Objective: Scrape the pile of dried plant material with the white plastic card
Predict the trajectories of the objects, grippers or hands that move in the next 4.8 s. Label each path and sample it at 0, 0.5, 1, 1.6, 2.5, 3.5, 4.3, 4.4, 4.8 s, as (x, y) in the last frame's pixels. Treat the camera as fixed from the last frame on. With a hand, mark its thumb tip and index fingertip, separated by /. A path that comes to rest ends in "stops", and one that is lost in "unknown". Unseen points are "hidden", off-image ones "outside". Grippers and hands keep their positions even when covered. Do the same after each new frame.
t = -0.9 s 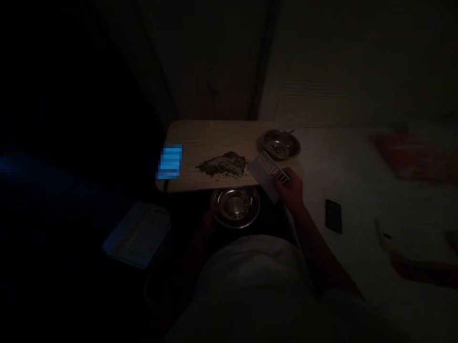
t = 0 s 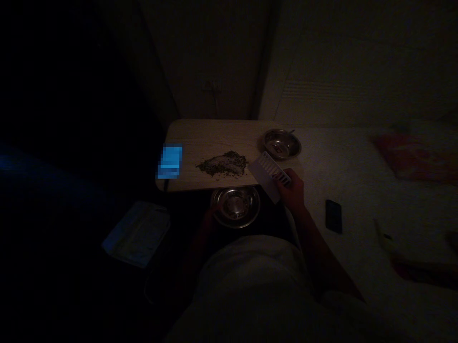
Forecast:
white slotted plastic card: (270, 175) (271, 176) (269, 177) (269, 178) (268, 179) (269, 185) stops

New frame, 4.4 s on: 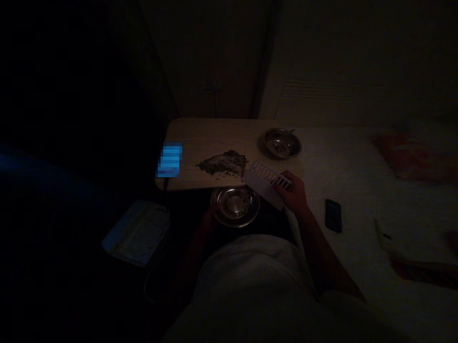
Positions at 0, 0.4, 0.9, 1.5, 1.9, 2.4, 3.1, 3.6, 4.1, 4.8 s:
white slotted plastic card: (268, 184) (269, 183) (278, 176) (283, 177) (281, 178) (281, 178) (281, 172) stops
right hand: (275, 186)/(278, 185) (277, 185)/(280, 184) (285, 179)/(289, 179) (289, 179)/(292, 179) (289, 180)/(292, 180) (288, 179)/(292, 180) (287, 176)/(291, 175) (285, 175)/(288, 175) (283, 174)/(284, 172) (286, 175)/(288, 175)

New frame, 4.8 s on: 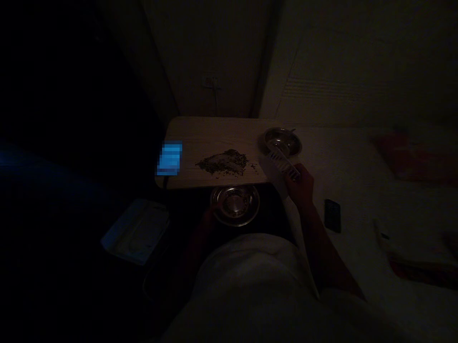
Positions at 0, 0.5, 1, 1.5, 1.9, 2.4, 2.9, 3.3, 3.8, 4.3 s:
white slotted plastic card: (279, 170) (276, 169) (275, 164) (273, 165) (272, 168) (273, 173) (273, 172) (276, 175) (279, 176) (284, 181)
round steel plate: (235, 205) (235, 205) (236, 205) (253, 206) (258, 202) stops
left hand: (221, 206)/(219, 203) (220, 204)/(220, 204) (222, 203)/(223, 201) (241, 205)/(242, 197) (248, 201)/(248, 198) (248, 201)/(249, 195) (249, 203)/(249, 196) (247, 198)/(250, 196) (249, 202)/(248, 196) (247, 204)/(246, 196)
right hand: (286, 174)/(289, 174) (282, 172)/(283, 170) (282, 171)/(283, 162) (281, 172)/(279, 163) (279, 172)/(276, 164) (284, 176)/(280, 169) (283, 174)/(280, 168) (287, 175)/(283, 170) (288, 176)/(284, 172) (291, 182)/(286, 178)

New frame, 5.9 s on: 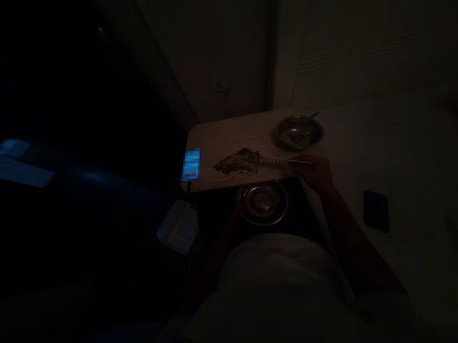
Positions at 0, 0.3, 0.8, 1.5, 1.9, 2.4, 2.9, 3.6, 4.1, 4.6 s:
white slotted plastic card: (283, 165) (285, 171) (292, 180) (272, 170) (258, 170) (258, 170) (248, 171) (247, 175) stops
round steel plate: (263, 203) (266, 202) (267, 202) (250, 204) (246, 202) (245, 202) (244, 203) (242, 204) stops
left hand: (247, 205)/(247, 204) (253, 205)/(252, 196) (254, 205)/(251, 195) (235, 209)/(232, 208) (233, 206)/(231, 205) unknown
right hand: (295, 167)/(291, 161) (298, 170)/(291, 166) (300, 178)/(297, 177) (283, 169)/(282, 167) (264, 171)/(261, 168) (266, 172)/(262, 168) (258, 174)/(253, 170) (256, 178)/(251, 175) stops

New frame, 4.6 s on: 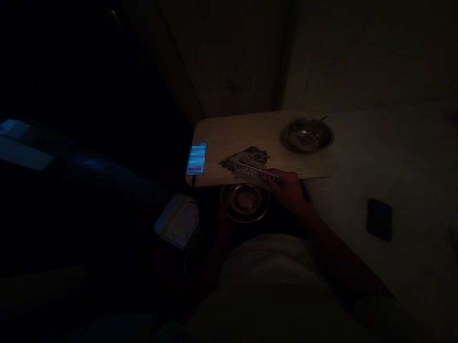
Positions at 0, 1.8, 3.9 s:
white slotted plastic card: (256, 175) (258, 178) (275, 163)
right hand: (265, 178)/(260, 174) (268, 180)/(264, 177) (285, 162)/(284, 160)

